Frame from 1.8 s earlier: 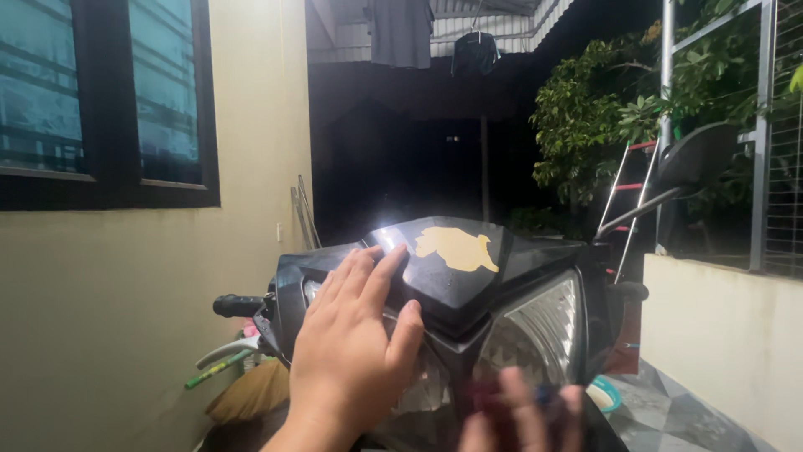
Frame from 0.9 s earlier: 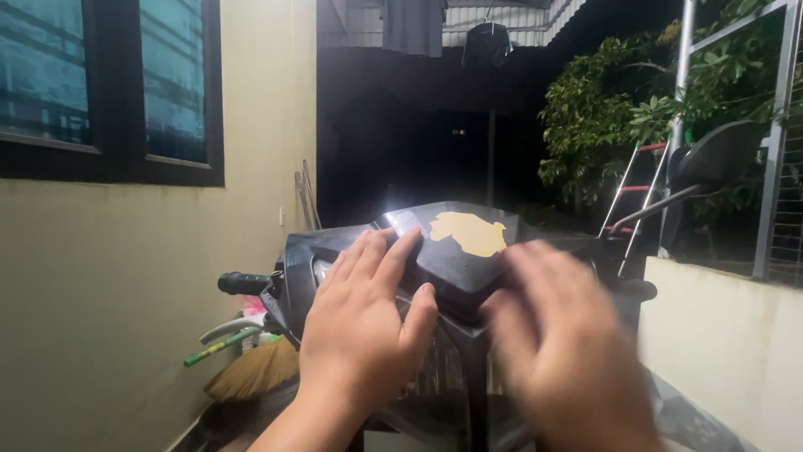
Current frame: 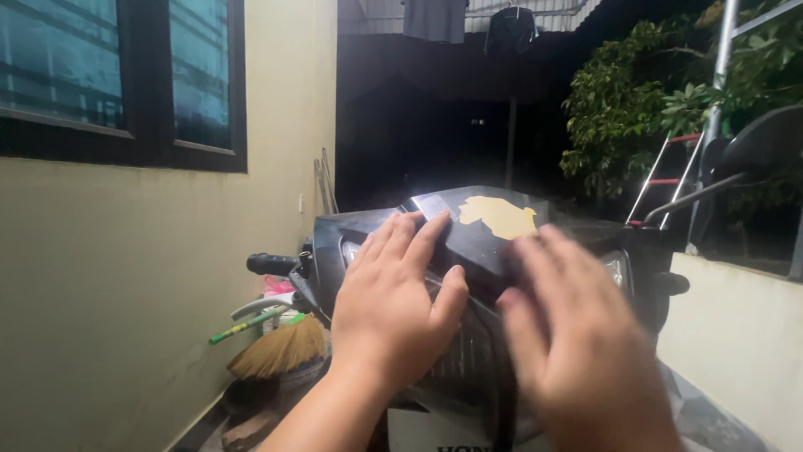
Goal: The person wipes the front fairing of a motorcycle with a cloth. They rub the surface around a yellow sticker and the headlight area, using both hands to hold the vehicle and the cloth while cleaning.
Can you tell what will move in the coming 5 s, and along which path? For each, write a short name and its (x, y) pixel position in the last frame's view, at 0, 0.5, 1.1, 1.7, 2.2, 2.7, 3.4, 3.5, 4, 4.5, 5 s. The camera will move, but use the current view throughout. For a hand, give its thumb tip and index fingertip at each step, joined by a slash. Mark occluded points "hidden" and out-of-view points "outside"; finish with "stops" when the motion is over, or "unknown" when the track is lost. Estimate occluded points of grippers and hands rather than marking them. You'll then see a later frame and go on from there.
maroon, olive and navy striped cloth: (517, 274) (491, 293) (629, 288) (583, 303) (535, 323) (510, 346) (511, 354) (490, 347) (493, 344) (495, 335) (464, 349)
left hand: (460, 277)/(447, 221) (461, 277)/(446, 221) (659, 254)/(581, 265) (579, 346)/(500, 255) (504, 246)/(511, 259) (480, 311)/(488, 271) (485, 290)/(478, 269) (443, 275)/(455, 243) (324, 214)/(344, 218) (279, 173)/(307, 201) (272, 194)/(298, 221)
right hand: (528, 298)/(533, 241) (503, 340)/(498, 279) (641, 219)/(594, 175) (655, 251)/(570, 234) (580, 322)/(550, 272) (581, 321)/(579, 328) (607, 349)/(578, 353) (615, 383)/(608, 392) (671, 334)/(619, 307) (635, 393)/(609, 341) (731, 424)/(611, 374)

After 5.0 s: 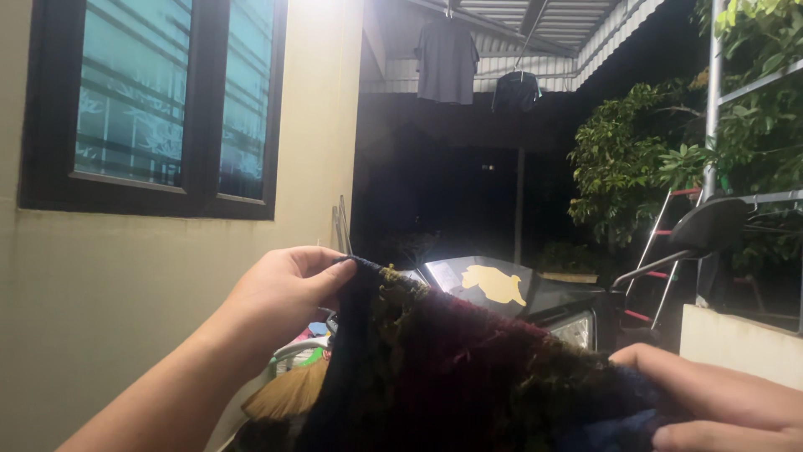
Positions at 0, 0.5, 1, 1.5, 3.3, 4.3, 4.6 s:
maroon, olive and navy striped cloth: (477, 377) (482, 365) (482, 361) (564, 379) hidden (350, 299) (374, 343)
left hand: (353, 270)/(366, 287) (348, 266)/(360, 288) (348, 252)/(363, 280) (541, 270)/(508, 287) unknown
right hand: (649, 430)/(580, 400) (670, 359)/(657, 373) (649, 328)/(635, 291) (559, 247)/(526, 281) (447, 328)/(454, 286) (534, 302)/(516, 283) (534, 302)/(516, 283)

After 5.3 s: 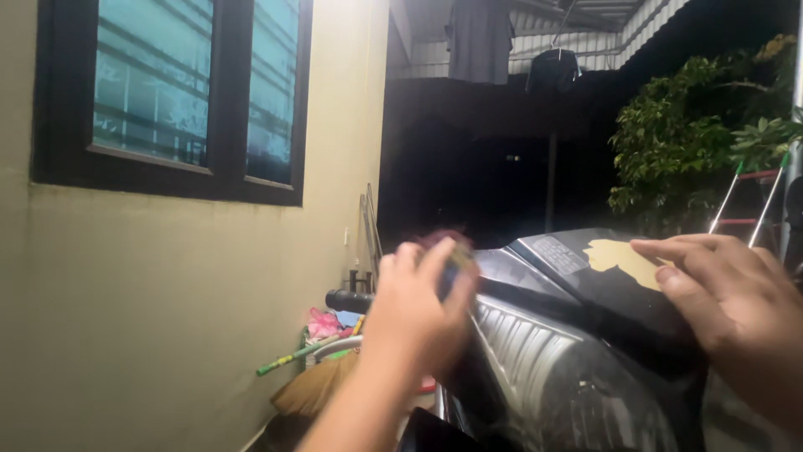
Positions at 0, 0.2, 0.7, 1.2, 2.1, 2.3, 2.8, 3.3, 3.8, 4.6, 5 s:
maroon, olive and navy striped cloth: (445, 266) (440, 266) (447, 276) (458, 283) (474, 248) (480, 313) (464, 326) (517, 305) (507, 312) (443, 292) (430, 257)
left hand: (479, 281)/(458, 257) (476, 278)/(454, 254) (487, 296)/(468, 264) (504, 303)/(475, 267) (507, 250)/(493, 243) (531, 332)/(492, 282) (514, 349)/(476, 292) (572, 343)/(549, 275) (557, 333)/(528, 282) (483, 301)/(445, 268) (466, 265)/(432, 248)
right hand: (677, 278)/(640, 256) (675, 275)/(639, 254) (672, 277)/(637, 256) (669, 279)/(640, 254) (673, 285)/(643, 258) (672, 284)/(643, 258) (673, 285)/(643, 258) (677, 279)/(646, 255) (674, 280)/(645, 255) (664, 278)/(638, 248) (650, 296)/(632, 240)

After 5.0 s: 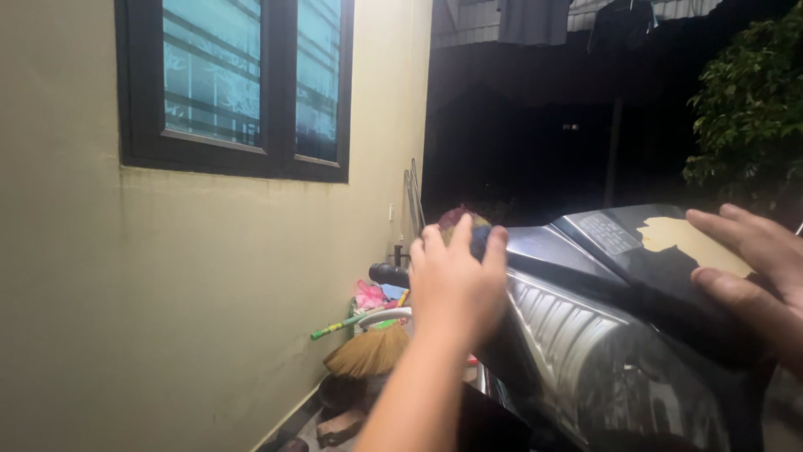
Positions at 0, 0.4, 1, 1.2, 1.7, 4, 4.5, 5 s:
maroon, olive and navy striped cloth: (467, 235) (479, 227) (523, 226) (608, 271) (523, 287) (453, 270) (499, 268) (503, 278)
left hand: (503, 243)/(470, 226) (516, 229)/(495, 218) (577, 244)/(563, 234) (672, 301)/(628, 222) (552, 309)/(510, 257) (489, 287)/(466, 250) (549, 289)/(539, 251) (576, 309)/(555, 257)
right hand: (713, 282)/(695, 220) (716, 283)/(698, 220) (710, 287)/(692, 222) (710, 286)/(695, 223) (715, 291)/(698, 225) (684, 270)/(677, 193) unknown

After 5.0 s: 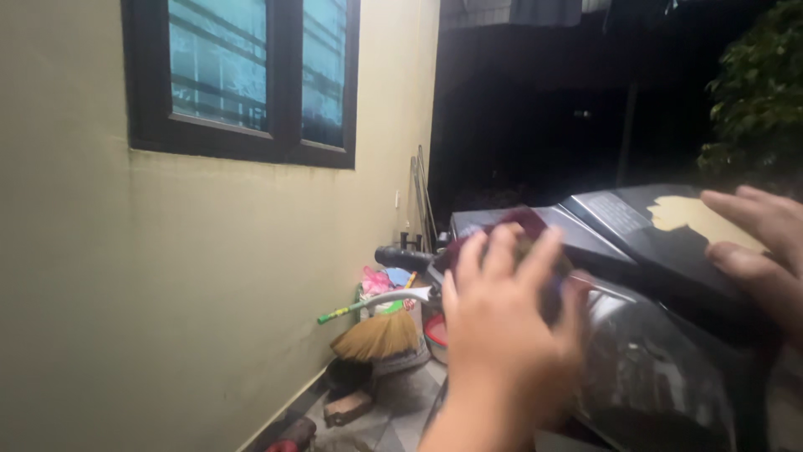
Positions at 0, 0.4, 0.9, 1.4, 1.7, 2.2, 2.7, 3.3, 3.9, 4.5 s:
maroon, olive and navy striped cloth: (514, 257) (506, 225) (498, 221) (493, 226) (468, 217) (463, 218) (449, 220) (440, 226) (452, 311) (470, 268)
left hand: (590, 287)/(569, 236) (548, 248)/(535, 220) (532, 228)/(515, 211) (528, 251)/(526, 231) (488, 222)/(494, 214) (489, 222)/(475, 208) (472, 224)/(459, 212) (465, 222)/(454, 213) (482, 307)/(459, 284) (510, 276)/(495, 250)
right hand: (728, 258)/(712, 201) (718, 258)/(705, 207) (716, 263)/(702, 209) (699, 261)/(690, 205) (704, 263)/(692, 209) (712, 263)/(697, 209) (706, 260)/(694, 208) (693, 259)/(679, 212) (697, 262)/(687, 211) (691, 267)/(687, 213)

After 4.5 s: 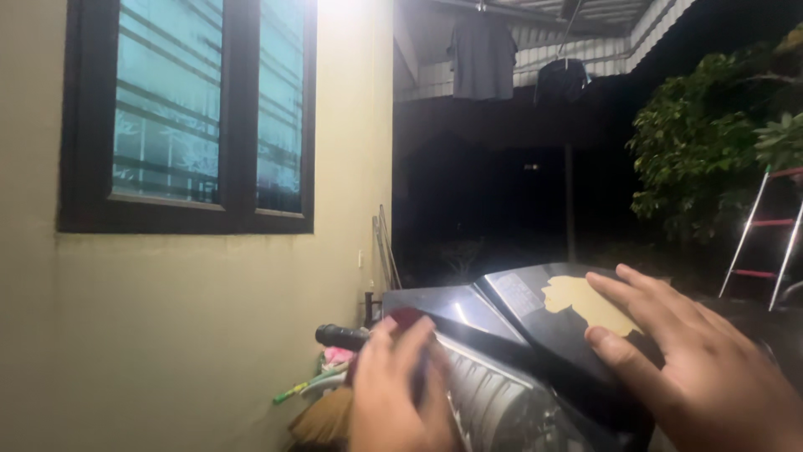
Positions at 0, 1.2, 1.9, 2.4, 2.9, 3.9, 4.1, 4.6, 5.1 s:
maroon, olive and navy striped cloth: (408, 349) (431, 297) (472, 354) (445, 341) (461, 357) (491, 330) (434, 284) (419, 302) (442, 341)
left hand: (444, 356)/(433, 327) (465, 305)/(465, 286) (515, 370)/(504, 315) (491, 359)/(485, 312) (520, 384)/(492, 318) (528, 334)/(494, 298) (457, 277)/(440, 286) (447, 307)/(408, 287) (486, 352)/(443, 306)

